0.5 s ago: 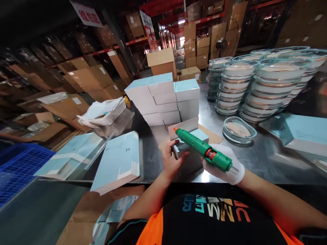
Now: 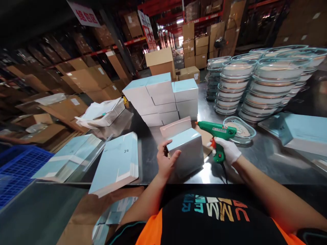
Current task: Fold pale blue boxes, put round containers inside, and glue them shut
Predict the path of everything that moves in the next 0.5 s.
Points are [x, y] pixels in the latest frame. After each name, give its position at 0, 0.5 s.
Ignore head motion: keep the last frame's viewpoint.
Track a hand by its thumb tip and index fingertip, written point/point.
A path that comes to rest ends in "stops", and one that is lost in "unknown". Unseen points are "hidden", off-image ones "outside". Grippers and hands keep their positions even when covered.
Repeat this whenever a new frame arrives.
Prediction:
green hot glue gun: [218, 133] [214, 159]
right hand: [213, 136]/[210, 143] [194, 136]/[189, 128]

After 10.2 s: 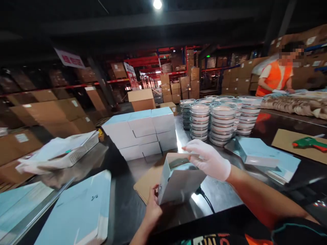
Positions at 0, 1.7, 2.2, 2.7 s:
pale blue box: [179, 180] [150, 178] [155, 175] [162, 174]
left hand: [171, 199]/[159, 184] [163, 178]/[158, 171] [160, 177]/[154, 171] [156, 175]/[155, 170]

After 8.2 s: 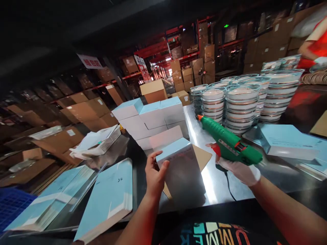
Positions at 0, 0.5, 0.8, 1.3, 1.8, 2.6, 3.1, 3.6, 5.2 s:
green hot glue gun: [229, 142] [202, 152] [212, 145] [211, 153] [211, 153] [211, 153] [211, 153] [211, 153] [190, 164]
pale blue box: [180, 170] [185, 169] [182, 170] [194, 179] [193, 176] [194, 171] [194, 170] [185, 169] [184, 165]
round clear container: [242, 93] [242, 93] [242, 93] [242, 93] [242, 93] [244, 76] [204, 156] [187, 160] hidden
left hand: [167, 159]/[160, 153] [181, 164]/[173, 156] [169, 165]/[164, 157] [179, 169]/[175, 161] [181, 171]/[183, 165] unknown
right hand: [213, 156]/[211, 149] [201, 160]/[208, 165] [208, 148]/[208, 155] [201, 150]/[195, 139] [203, 171]/[195, 171] [247, 80]/[247, 87] [210, 142]/[213, 149] [197, 170]/[194, 153] [192, 170]/[195, 171]

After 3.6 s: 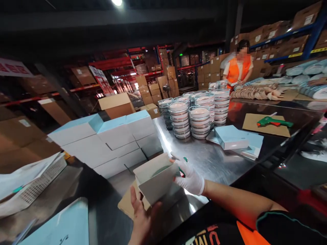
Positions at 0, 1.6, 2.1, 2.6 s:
green hot glue gun: [184, 162] [164, 174] [176, 157] [180, 180]
left hand: [156, 197]/[139, 185] [154, 178]/[147, 175] [146, 180]/[141, 176] [149, 184]/[144, 179]
right hand: [171, 179]/[167, 162] [166, 181]/[170, 181] [176, 155]/[177, 165] [160, 165]/[157, 158]

